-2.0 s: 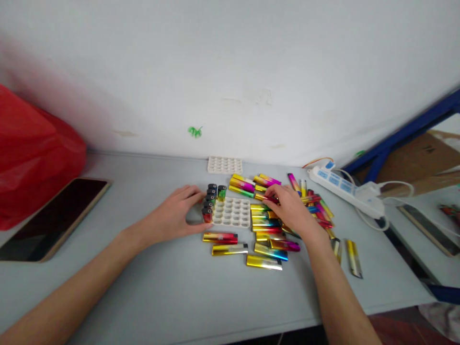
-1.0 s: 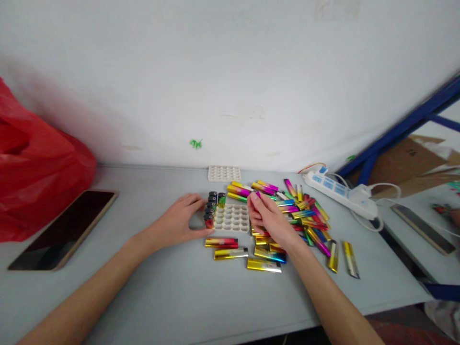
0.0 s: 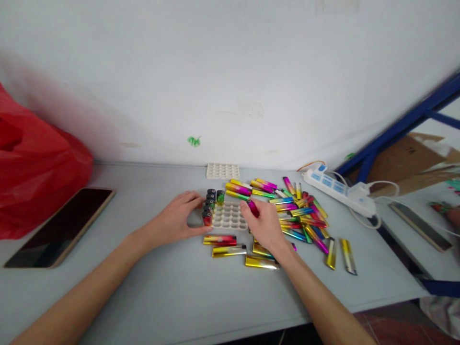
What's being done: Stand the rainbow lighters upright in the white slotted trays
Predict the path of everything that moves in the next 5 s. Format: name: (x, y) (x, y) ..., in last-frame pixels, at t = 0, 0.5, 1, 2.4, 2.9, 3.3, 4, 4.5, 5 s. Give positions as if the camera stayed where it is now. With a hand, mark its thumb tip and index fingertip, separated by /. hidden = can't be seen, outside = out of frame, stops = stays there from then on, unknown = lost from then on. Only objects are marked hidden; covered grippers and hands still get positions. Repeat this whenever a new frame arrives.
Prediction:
magenta and gold lighter: (253, 208) (243, 206) (231, 203) (220, 200) stops
silver and gold lighter: hidden hidden hidden hidden hidden (278, 207) (275, 191) (252, 202) (253, 203)
right hand: (240, 201)/(250, 219) (233, 205)/(236, 211) (228, 205)/(227, 204) (216, 204)/(227, 204) (285, 180)/(287, 203) (269, 213)/(270, 208) (263, 192)/(264, 189) (248, 199)/(251, 194) (240, 199)/(251, 215)

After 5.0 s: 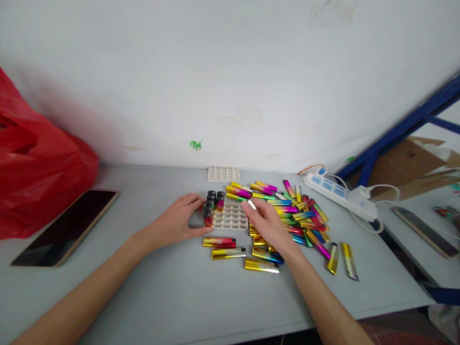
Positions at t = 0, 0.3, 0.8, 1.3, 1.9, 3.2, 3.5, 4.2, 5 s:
silver and gold lighter: (252, 206) (258, 210) (256, 211) (232, 215) (220, 212) (219, 206) stops
silver and gold lighter: (262, 266) (262, 266) (262, 266) (262, 266) (262, 266) (266, 268) (274, 263) (262, 241) (251, 218)
right hand: (239, 202)/(251, 218) (244, 204)/(257, 222) (245, 205)/(257, 221) (233, 207)/(242, 219) (218, 212)/(222, 213) (275, 277)/(271, 267) (282, 273)/(280, 264) unknown

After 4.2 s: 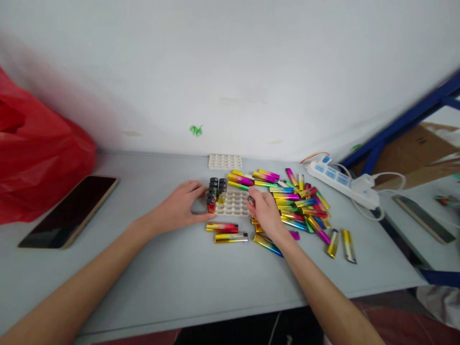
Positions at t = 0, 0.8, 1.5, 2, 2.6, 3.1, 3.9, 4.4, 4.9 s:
silver and gold lighter: (264, 228) (253, 205) (227, 202) (218, 203) (220, 200) stops
blue and gold lighter: (268, 245) (268, 245) (268, 245) (269, 246) (269, 246) (287, 246) (254, 202) (251, 204) (233, 214)

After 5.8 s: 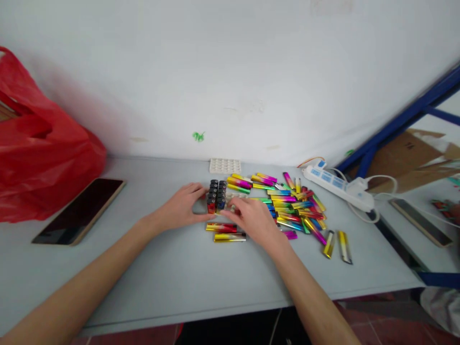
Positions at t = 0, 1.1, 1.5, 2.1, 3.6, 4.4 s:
magenta and gold lighter: (267, 177) (268, 180) (264, 170) (249, 186) (243, 192) (233, 189)
right hand: (218, 211)/(228, 212) (264, 182)/(262, 181) (260, 172)/(260, 168) (240, 179)/(249, 198) (239, 185)/(245, 197) (239, 191)/(236, 184)

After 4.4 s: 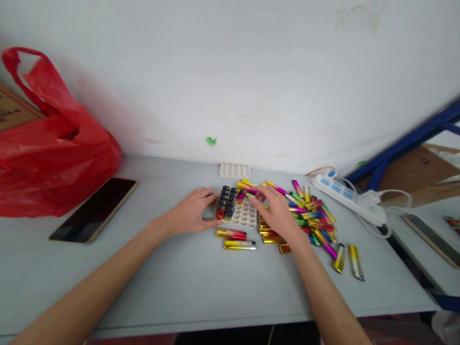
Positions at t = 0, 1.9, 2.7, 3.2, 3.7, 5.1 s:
magenta and gold lighter: hidden hidden (259, 199) (247, 199) (241, 200) (241, 197)
red and gold lighter: (231, 234) (231, 234) (231, 234) (231, 234) (231, 234) (253, 203)

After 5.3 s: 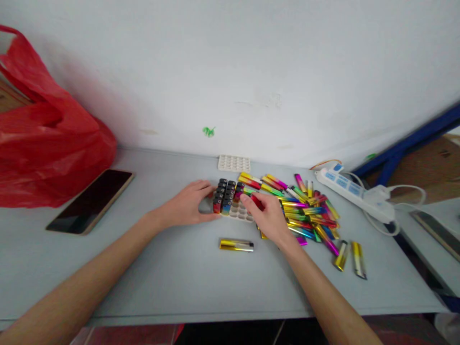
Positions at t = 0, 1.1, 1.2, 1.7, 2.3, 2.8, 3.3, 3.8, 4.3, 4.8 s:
red and gold lighter: (257, 201) (258, 194) (252, 193) (241, 196) (236, 199) stops
green and gold lighter: hidden hidden hidden hidden hidden (303, 190) (302, 186) (277, 187) (268, 195) (267, 197)
right hand: (240, 196)/(252, 212) (247, 191)/(249, 197) (245, 194)/(248, 202) (239, 199)/(243, 206) (249, 192)/(252, 202) (295, 190)/(294, 188) (297, 185)/(297, 182) (278, 176)/(269, 177) (257, 185)/(268, 206) (256, 187)/(264, 206)

